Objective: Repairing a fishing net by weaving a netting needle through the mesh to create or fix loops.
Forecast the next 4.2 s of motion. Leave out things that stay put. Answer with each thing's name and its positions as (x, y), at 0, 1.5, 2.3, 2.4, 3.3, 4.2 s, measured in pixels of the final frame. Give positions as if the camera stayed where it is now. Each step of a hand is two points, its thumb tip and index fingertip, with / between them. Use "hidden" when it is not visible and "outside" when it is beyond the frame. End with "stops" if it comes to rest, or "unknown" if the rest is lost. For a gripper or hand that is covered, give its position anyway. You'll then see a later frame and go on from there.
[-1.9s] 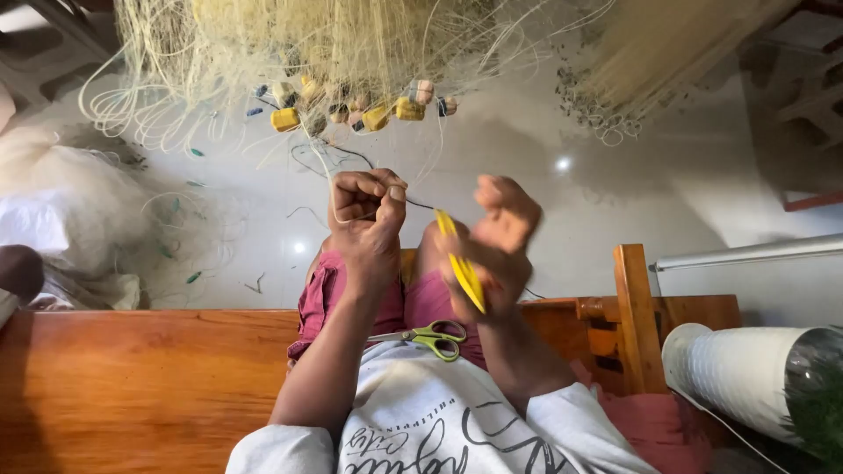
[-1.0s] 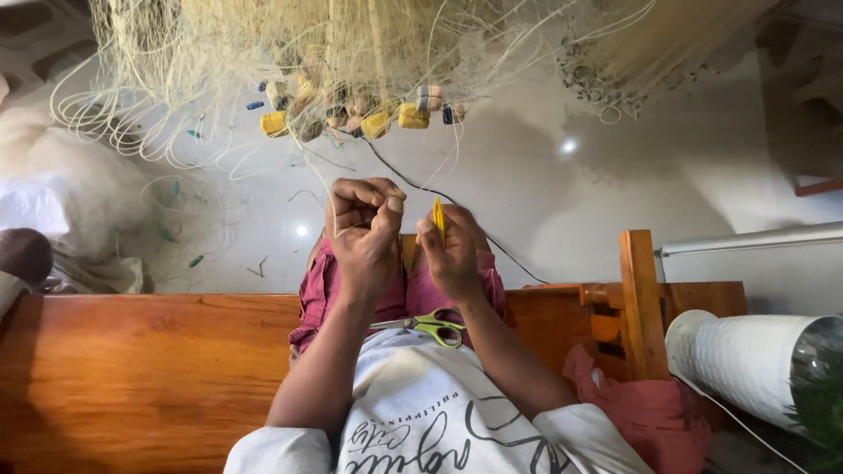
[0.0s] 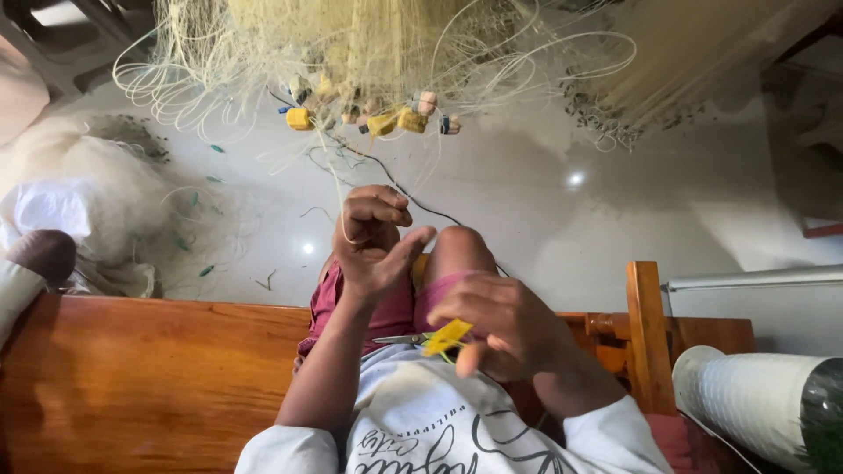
yellow netting needle: (449, 337) (500, 223) (512, 277) (481, 299) (391, 185) (449, 278)
pale nylon fishing net with floats: (349, 55) (344, 54) (351, 54) (351, 56) (328, 51) (360, 62)
left hand: (430, 234)/(395, 223) (372, 188)/(373, 196) (408, 192)/(382, 208) (422, 214)/(387, 213) (387, 190)/(380, 202) (398, 182)/(373, 202)
right hand: (463, 380)/(434, 326) (476, 240)/(479, 209) (463, 276)/(451, 268) (451, 299)/(433, 286) (383, 210)/(386, 159) (429, 278)/(411, 273)

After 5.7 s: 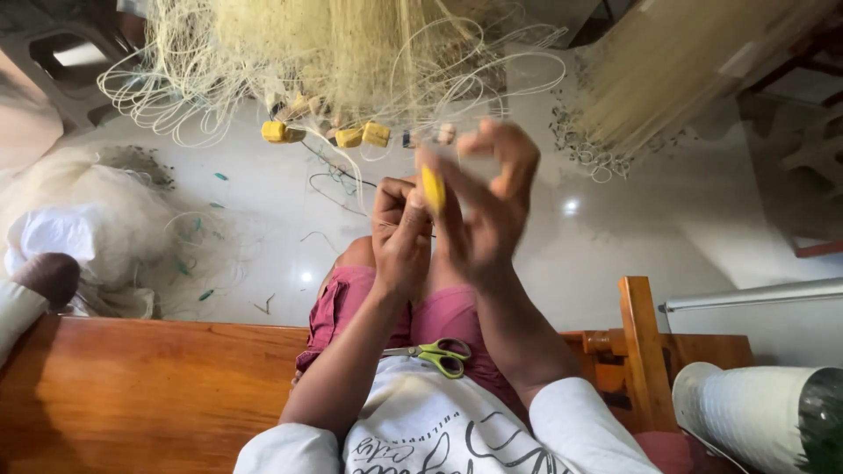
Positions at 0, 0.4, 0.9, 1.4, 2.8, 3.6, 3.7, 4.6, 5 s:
yellow netting needle: (433, 190) (396, 290) (426, 214) (511, 305) (434, 317) (467, 220) (466, 191) (636, 260) (504, 332)
pale nylon fishing net with floats: (329, 63) (332, 63) (359, 72) (372, 82) (326, 105) (348, 95) (348, 90) (349, 76) (351, 88)
left hand: (415, 196)/(415, 207) (416, 206)/(393, 205) (381, 216)/(372, 218) (393, 232)/(377, 232) (370, 254)/(357, 252) (361, 202)/(355, 226) (357, 191)/(349, 216) (392, 171)/(384, 183) (417, 182)/(390, 191)
right hand: (426, 183)/(427, 162) (405, 299)/(401, 278) (447, 221)/(432, 212) (487, 313)/(476, 294) (415, 313)/(402, 307) (447, 236)/(442, 213) (433, 205)/(433, 185) (675, 284)/(642, 253) (497, 334)/(484, 348)

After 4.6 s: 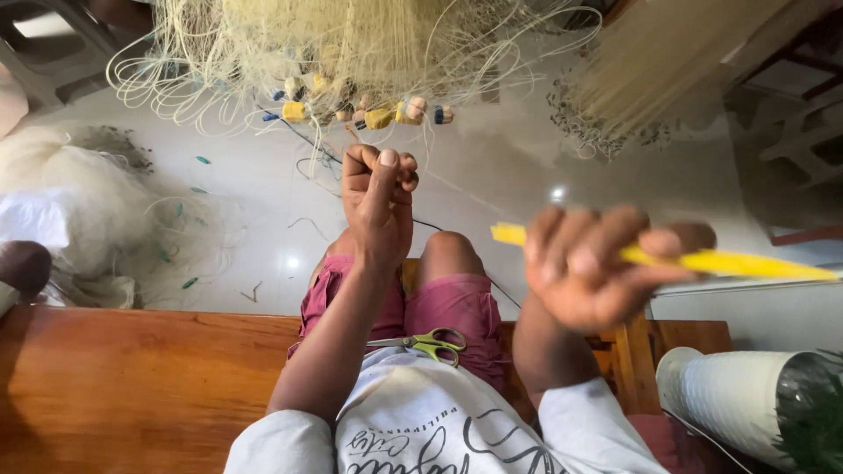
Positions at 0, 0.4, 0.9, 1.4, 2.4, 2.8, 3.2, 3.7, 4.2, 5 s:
yellow netting needle: (645, 255) (502, 325) (505, 305) (475, 342) (525, 339) (492, 204) (498, 178) (421, 204) (450, 364) (526, 164)
pale nylon fishing net with floats: (342, 55) (344, 68) (343, 77) (337, 64) (333, 66) (334, 70) (338, 67) (347, 54) (375, 62) (359, 66)
left hand: (387, 158)/(379, 171) (412, 170)/(384, 179) (347, 200)/(354, 195) (351, 193)/(316, 197) (357, 210)/(322, 198) (386, 215)/(385, 200) (390, 214)/(384, 197) (429, 209)/(418, 186) (445, 210)/(426, 193) (411, 186)/(418, 189)
right hand: (684, 280)/(653, 249) (495, 327)/(481, 340) (506, 315)/(475, 304) (456, 348)/(443, 336) (515, 346)/(483, 320) (464, 224)/(456, 195) (453, 190)/(449, 175) (428, 213)/(429, 183) (442, 365)/(440, 370) (496, 181)/(465, 178)

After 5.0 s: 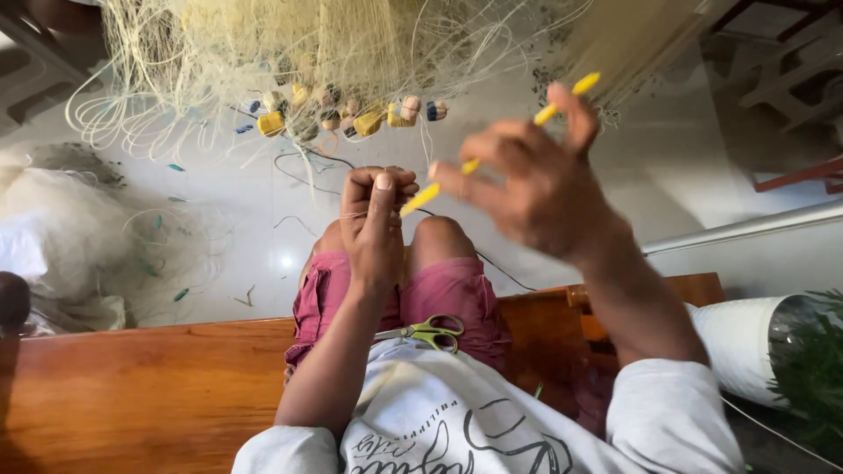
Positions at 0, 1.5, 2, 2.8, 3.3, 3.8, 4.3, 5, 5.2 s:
yellow netting needle: (498, 147) (412, 242) (376, 353) (472, 371) (439, 353) (476, 157) (421, 170) (626, 274) (602, 327)
left hand: (382, 182)/(391, 183) (406, 199)/(399, 185) (412, 199)/(392, 189) (406, 195)/(382, 193) (382, 198)/(374, 190) (363, 187)/(370, 186) (380, 162)/(391, 166) (412, 170)/(418, 172) (408, 177)/(413, 174)
right hand: (468, 169)/(436, 169) (406, 270)/(389, 269) (365, 367)/(368, 375) (447, 397)/(444, 378) (411, 380)/(416, 391) (438, 168)/(432, 159) (415, 205)/(418, 143) (652, 304)/(650, 266) (599, 341)/(608, 324)

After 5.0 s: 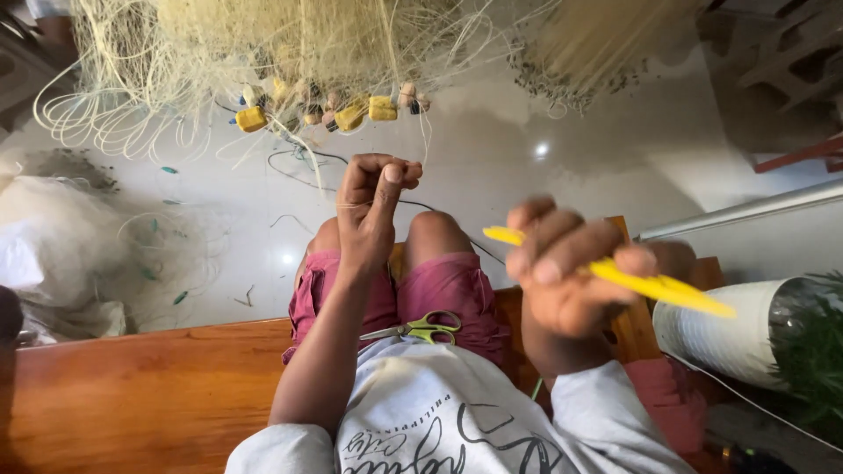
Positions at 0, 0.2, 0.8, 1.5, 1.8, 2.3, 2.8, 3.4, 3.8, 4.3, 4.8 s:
yellow netting needle: (609, 271) (585, 326) (439, 297) (369, 449) (432, 237) (397, 171) (383, 347) (431, 215) (395, 199) (413, 197) (389, 310)
pale nylon fishing net with floats: (287, 55) (287, 59) (282, 64) (293, 56) (285, 58) (290, 52) (274, 43) (251, 44) (261, 39) (299, 48) (302, 59)
left hand: (394, 168)/(401, 169) (390, 175)/(396, 172) (340, 182)/(351, 164) (369, 225)/(324, 197) (365, 214)/(323, 187) (388, 227)/(354, 196) (390, 225)/(346, 193) (350, 238)/(326, 191) (327, 230)/(329, 194) (332, 203)/(330, 181) (356, 209)/(328, 189)
right hand: (636, 300)/(631, 264) (583, 340)/(591, 323) (438, 302)/(425, 293) (378, 437)/(358, 433) (457, 262)/(433, 241) (371, 211)/(347, 177) (363, 366)/(346, 389) (439, 222)/(426, 205) (380, 213)/(367, 185) (405, 225)/(399, 202) (384, 302)/(352, 288)

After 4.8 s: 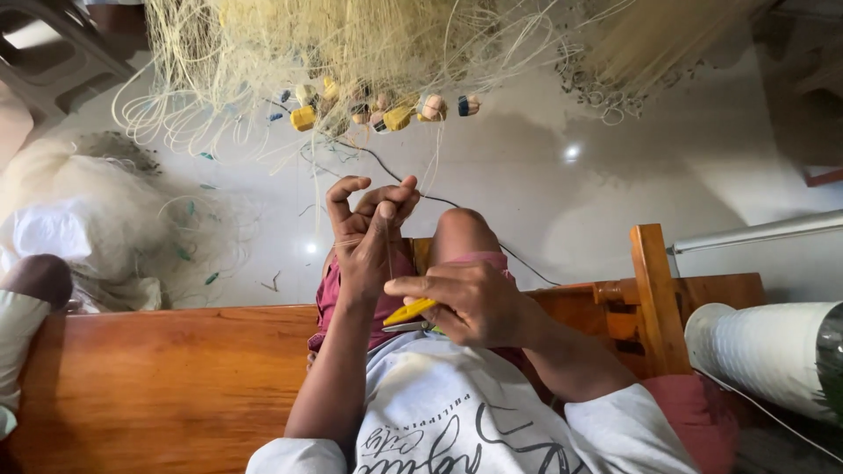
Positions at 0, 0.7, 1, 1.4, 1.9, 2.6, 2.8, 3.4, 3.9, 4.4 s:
yellow netting needle: (416, 308) (422, 323) (430, 354) (437, 369) (437, 375) (519, 363) (459, 357) (504, 162) (422, 169) (795, 184)
pale nylon fishing net with floats: (345, 55) (305, 65) (303, 73) (318, 79) (345, 79) (342, 73) (334, 70) (316, 59) (317, 42) (329, 40)
left hand: (387, 206)/(362, 185) (397, 197)/(361, 196) (416, 211)/(373, 194) (418, 224)/(387, 203) (415, 224)/(395, 206) (397, 215)/(393, 203) (413, 214)/(386, 185) (377, 195)/(393, 202) (408, 176)/(419, 178) (403, 152)/(420, 158)
right hand: (412, 299)/(381, 284) (411, 319)/(380, 305) (421, 344)/(391, 331) (427, 348)/(392, 332) (417, 360)/(389, 344) (457, 356)/(446, 346) (433, 357)/(400, 324) (461, 176)/(460, 161) (420, 180)/(412, 162) (728, 220)/(732, 181)

